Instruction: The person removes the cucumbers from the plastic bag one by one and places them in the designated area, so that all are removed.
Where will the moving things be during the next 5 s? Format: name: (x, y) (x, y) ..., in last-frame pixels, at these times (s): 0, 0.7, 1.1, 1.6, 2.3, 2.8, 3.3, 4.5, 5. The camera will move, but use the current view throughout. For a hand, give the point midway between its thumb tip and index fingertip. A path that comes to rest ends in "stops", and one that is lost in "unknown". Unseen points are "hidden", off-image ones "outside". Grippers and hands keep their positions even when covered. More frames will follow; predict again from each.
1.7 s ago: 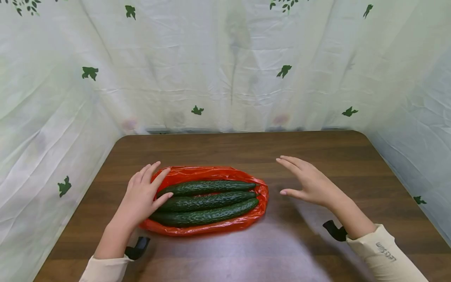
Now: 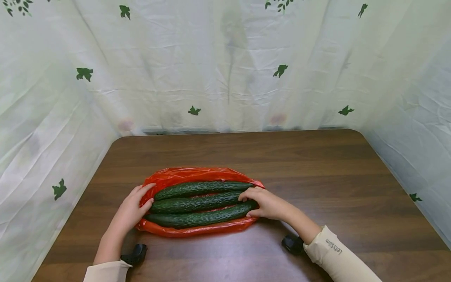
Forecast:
long green cucumber: (203, 218) (204, 220) (206, 218) (225, 210) (280, 182) (306, 173) (310, 171) (300, 166) (300, 165)
right hand: (236, 208) (235, 207) (239, 204) (261, 196) (320, 176) (343, 170) (341, 167) (332, 160) (334, 154)

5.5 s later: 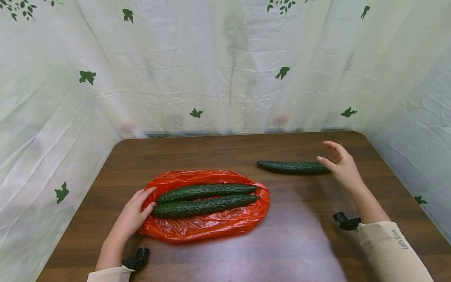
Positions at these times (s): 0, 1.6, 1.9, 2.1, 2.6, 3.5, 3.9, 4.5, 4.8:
long green cucumber: (204, 206) (204, 206) (204, 207) (204, 207) (203, 211) (203, 210) (204, 208) (215, 197) (226, 193)
right hand: (314, 149) (227, 191) (225, 197) (225, 199) (224, 205) (224, 204) (227, 202) (239, 194) (253, 191)

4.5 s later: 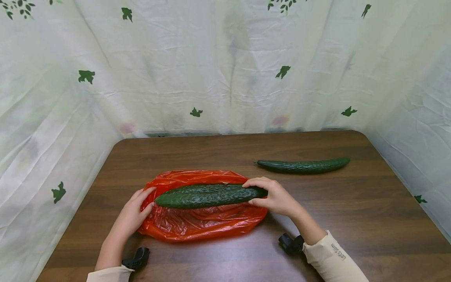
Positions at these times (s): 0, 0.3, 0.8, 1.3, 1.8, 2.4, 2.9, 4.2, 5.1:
long green cucumber: (215, 197) (227, 193) (259, 185) (290, 181) (308, 180) stops
right hand: (239, 194) (253, 190) (284, 184) (314, 182) (330, 182) (328, 179) (326, 177) (323, 162) (268, 170)

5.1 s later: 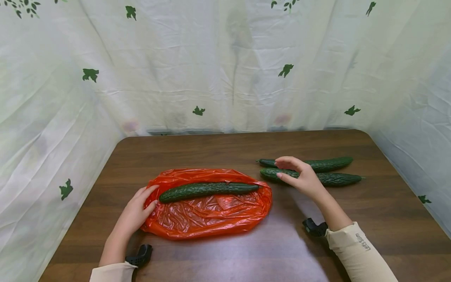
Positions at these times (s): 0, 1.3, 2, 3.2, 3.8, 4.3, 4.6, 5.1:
long green cucumber: (209, 189) (208, 188) (208, 188) (204, 188) (215, 184) (240, 181) (255, 181) (283, 182)
right hand: (271, 168) (226, 185) (224, 188) (226, 188) (241, 184) (264, 183) (278, 184) (305, 186)

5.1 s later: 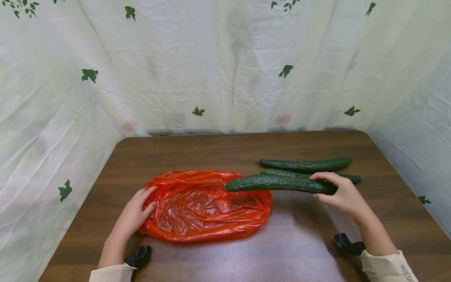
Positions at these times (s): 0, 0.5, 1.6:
long green cucumber: (283, 183) (312, 186) (323, 196)
right hand: (305, 186) (335, 192) (345, 201)

